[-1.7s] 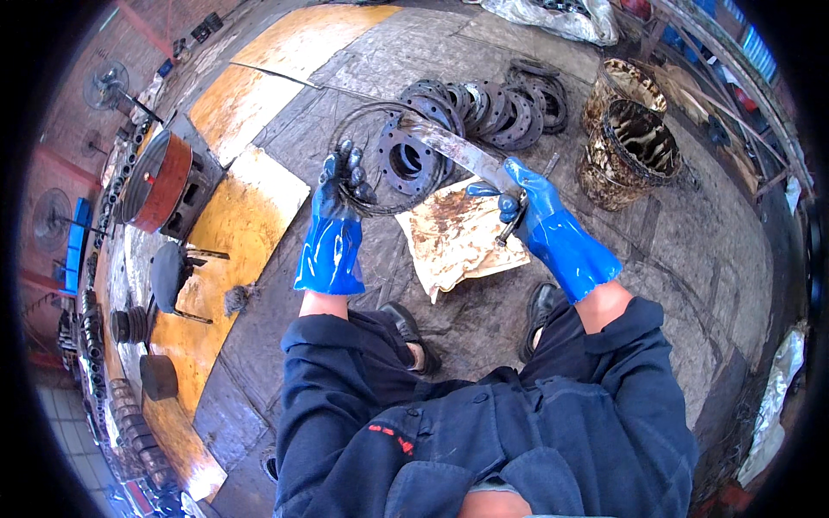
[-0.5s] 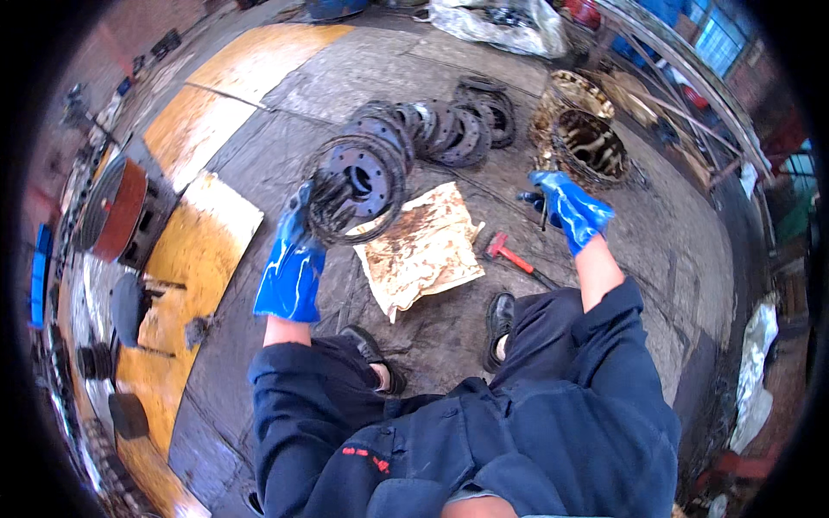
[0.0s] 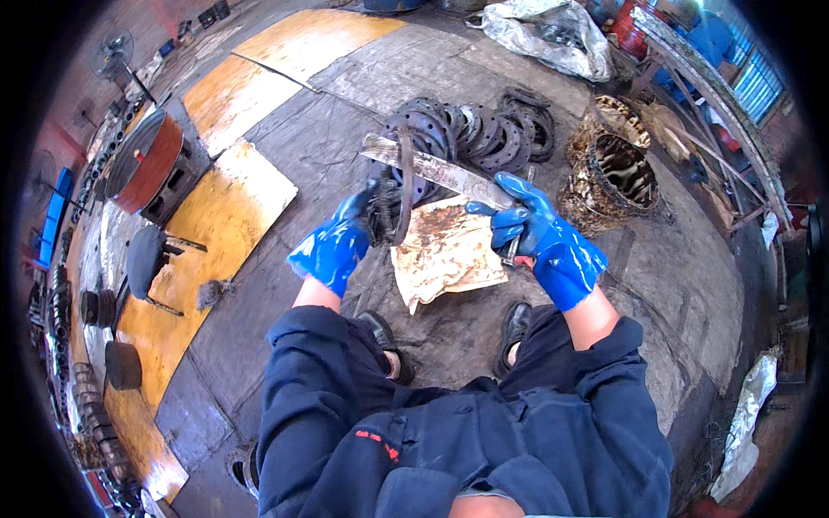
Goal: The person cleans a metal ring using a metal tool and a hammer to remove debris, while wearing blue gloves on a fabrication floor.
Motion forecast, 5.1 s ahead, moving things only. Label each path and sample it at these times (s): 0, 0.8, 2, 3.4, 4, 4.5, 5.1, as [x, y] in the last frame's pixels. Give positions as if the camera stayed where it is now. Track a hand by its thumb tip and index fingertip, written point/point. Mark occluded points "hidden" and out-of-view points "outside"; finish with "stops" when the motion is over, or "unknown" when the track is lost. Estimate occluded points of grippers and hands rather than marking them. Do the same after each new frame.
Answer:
flat metal scraper with steel punch: [443, 174] [455, 195] [426, 230] [435, 207] [424, 191] [411, 182] [553, 152]
thin dark metal ring: [403, 185] [405, 179] [373, 159] [373, 230] [387, 193] [397, 186] [399, 196]
left hand: [370, 177]/[387, 183] [378, 176]/[380, 173] [357, 170]/[355, 165] [337, 193]/[348, 195] [362, 182]/[366, 181] [373, 176]/[375, 173] [381, 194]/[382, 186]
right hand: [505, 172]/[474, 198] [490, 195]/[471, 199] [438, 254]/[434, 227] [488, 230]/[462, 214] [457, 229]/[445, 211] [444, 233]/[429, 199] [556, 161]/[549, 160]

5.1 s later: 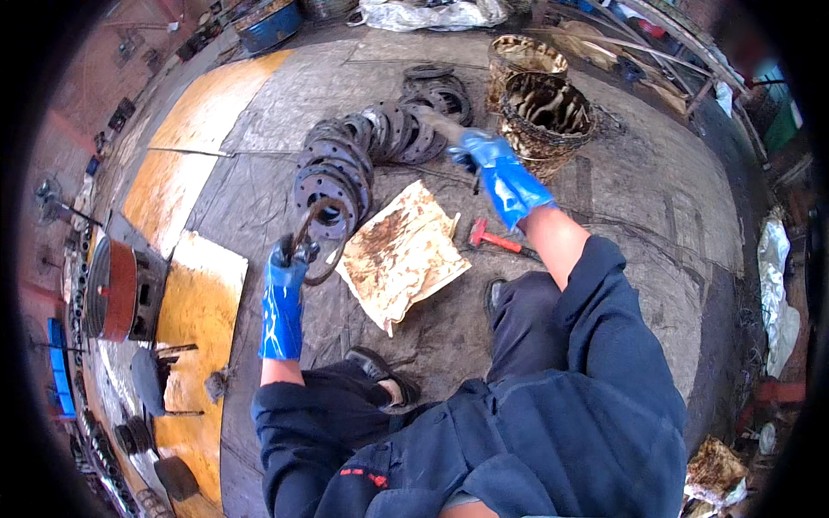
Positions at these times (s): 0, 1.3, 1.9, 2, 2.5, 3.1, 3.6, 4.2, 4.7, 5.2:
flat metal scraper with steel punch: [447, 128] [428, 156] [545, 26] [536, 43] hidden hidden [405, 257] [396, 261] [393, 246] [396, 262]
thin dark metal ring: [320, 241] [411, 178] hidden hidden hidden hidden hidden hidden hidden hidden
wide rusty flange disc with small center hole: [325, 207] [325, 207] [325, 207] [325, 207] [325, 207] [325, 207] [325, 207] [323, 200] [310, 247] [300, 419]
left hand: [302, 247]/[301, 238] [343, 233]/[335, 211] [321, 238]/[328, 228] [321, 238]/[328, 230] [378, 248]/[379, 245] [380, 253]/[384, 260] [323, 211]/[329, 218] [323, 180]/[329, 181] [293, 233]/[299, 234] [306, 419]/[303, 415]
right hand: [453, 137]/[448, 137] [480, 158]/[449, 171] [566, 29]/[552, 28] [560, 48]/[545, 49] [388, 249]/[386, 238] [388, 270]/[388, 266] [412, 265]/[422, 270] [403, 267]/[408, 265] [405, 255]/[409, 255] [408, 267]/[412, 270]

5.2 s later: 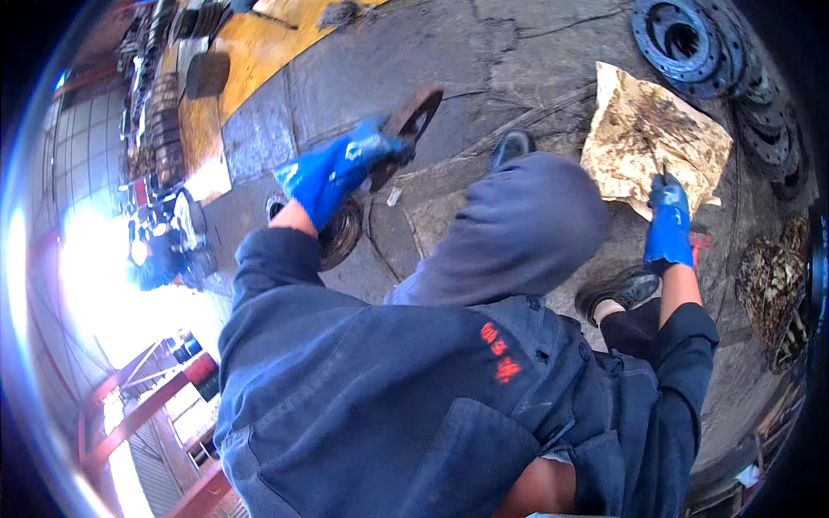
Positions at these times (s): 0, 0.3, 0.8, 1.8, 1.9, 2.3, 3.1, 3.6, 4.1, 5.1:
flat metal scraper with steel punch: [658, 162] [665, 174] [734, 172] [714, 165] [707, 159] [709, 195] [696, 195] [696, 186] [724, 208] [709, 168]
wide rusty flange disc with small center hole: [405, 136] [363, 237] [357, 239] [340, 237] [340, 237] [340, 237] hidden hidden hidden hidden
grease-stained cream cloth sack: [652, 142] [652, 142] [652, 142] [652, 142] [652, 142] [652, 142] [652, 142] [652, 142] [660, 149] [686, 154]
left hand: [414, 146]/[413, 135] [366, 232]/[368, 222] [358, 245]/[359, 233] [322, 239]/[294, 217] [315, 239]/[285, 220] [274, 183]/[271, 175] [662, 60]/[657, 39] [649, 75]/[643, 61] [600, 133]/[603, 133] [712, 38]/[712, 44]
right hand: [658, 181]/[654, 184] [672, 189]/[670, 190] [742, 179]/[744, 176] [728, 191]/[732, 184] [728, 191]/[729, 186] [737, 215]/[726, 218] [694, 208]/[689, 216] [707, 204]/[697, 211] [737, 232]/[729, 225] [709, 181]/[706, 186]

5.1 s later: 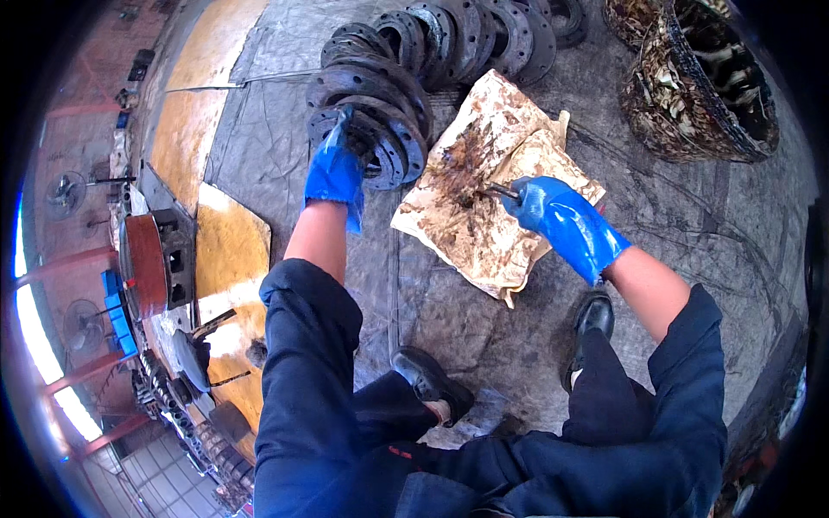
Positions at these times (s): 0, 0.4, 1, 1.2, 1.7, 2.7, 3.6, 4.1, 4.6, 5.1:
flat metal scraper with steel punch: [499, 192] [478, 194] [497, 177] [508, 190] [537, 184] [458, 263] [445, 161] [466, 166] [460, 176] [465, 184]
dark flange ring with bolt holes: [356, 146] [354, 148] [343, 210] [388, 213] [438, 171] [432, 156] stops
red hammer with black grip: [611, 229] [611, 229] [611, 229] [611, 229] [611, 229] [611, 229] [632, 235] [599, 197] [536, 208] [527, 214]
left hand: [347, 115]/[361, 108] [357, 97]/[371, 88] [337, 188]/[346, 189] [387, 196]/[394, 192] [433, 163]/[433, 134] [469, 284]/[461, 254] [440, 192]/[436, 183] [448, 198]/[444, 192] [454, 206]/[452, 201] [457, 205]/[457, 203]
right hand: [511, 203]/[520, 203] [493, 208]/[502, 204] [510, 195]/[516, 197] [523, 189]/[534, 197] [571, 182]/[569, 191] [492, 260]/[489, 249] [632, 247]/[639, 236] [612, 222]/[591, 222] [539, 228]/[534, 231] [541, 218]/[532, 240]

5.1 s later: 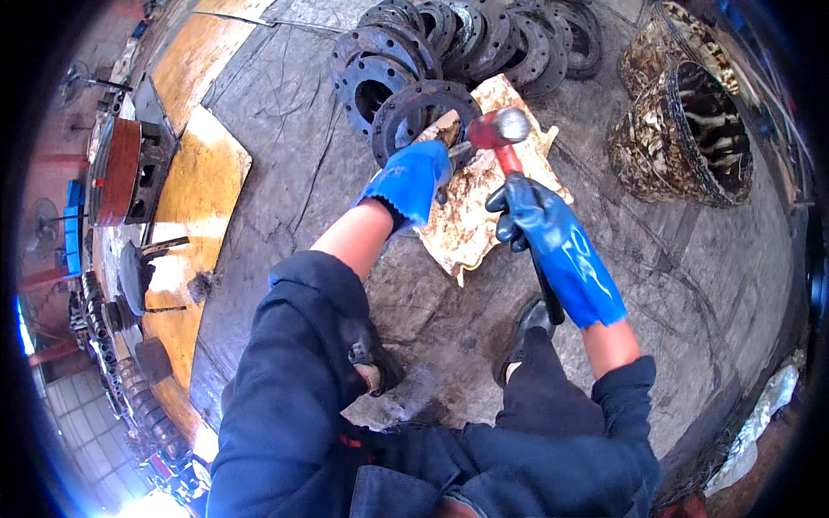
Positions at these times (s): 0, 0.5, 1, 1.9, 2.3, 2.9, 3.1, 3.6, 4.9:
flat metal scraper with steel punch: [457, 152] [470, 143] [466, 162] [464, 181] [482, 181] [516, 238] [501, 215] [508, 190] [495, 203]
dark flange ring with bolt holes: [426, 129] [426, 129] [426, 129] [426, 129] [426, 129] [434, 129] [433, 133] [414, 155] [386, 203]
red hammer with black grip: [513, 171] [512, 186] [506, 183] [585, 258] [595, 266] stops
left hand: [444, 167]/[445, 166] [443, 175]/[444, 167] [445, 195]/[447, 183] [455, 222]/[449, 221] [473, 222]/[469, 211] [463, 98]/[452, 75] [460, 98]/[450, 85] [403, 116]/[389, 122] [364, 195]/[363, 194]
right hand: [525, 176]/[508, 203] [517, 189]/[507, 218] [513, 187]/[502, 224] [577, 264]/[588, 268] [501, 215]/[503, 197] [515, 247]/[515, 239] [529, 237]/[524, 236] [536, 215]/[536, 201] [521, 229]/[518, 224]

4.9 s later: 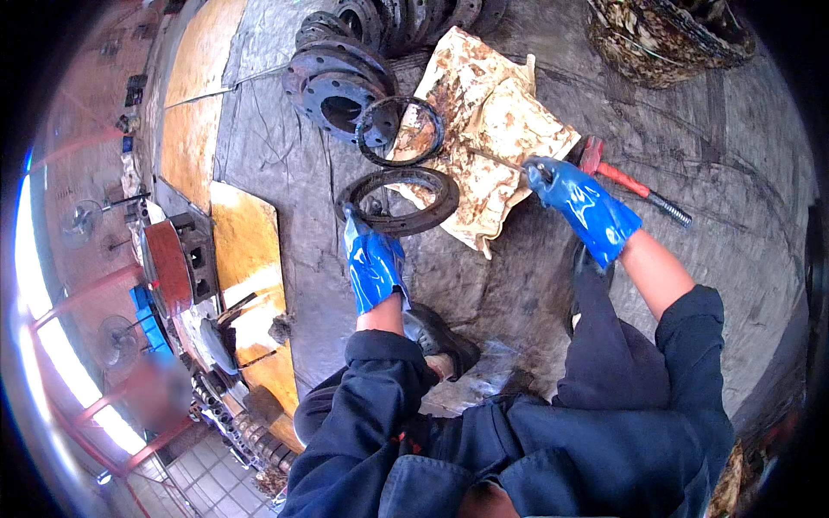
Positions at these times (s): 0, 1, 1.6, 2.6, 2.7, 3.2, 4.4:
flat metal scraper with steel punch: [495, 158] [416, 189] [448, 180] [444, 243] [447, 236] [560, 87] [434, 173]
left hand: [365, 208]/[366, 206] [353, 194]/[365, 187] [353, 201]/[366, 192] [358, 206]/[372, 195] [361, 207]/[375, 195] [365, 206]/[373, 194] [352, 205]/[361, 192]
right hand: [530, 174]/[529, 169] [459, 203]/[445, 181] [485, 190]/[472, 180] [475, 227]/[462, 244] [474, 220]/[459, 242] [624, 114]/[571, 122] [455, 168]/[458, 178]

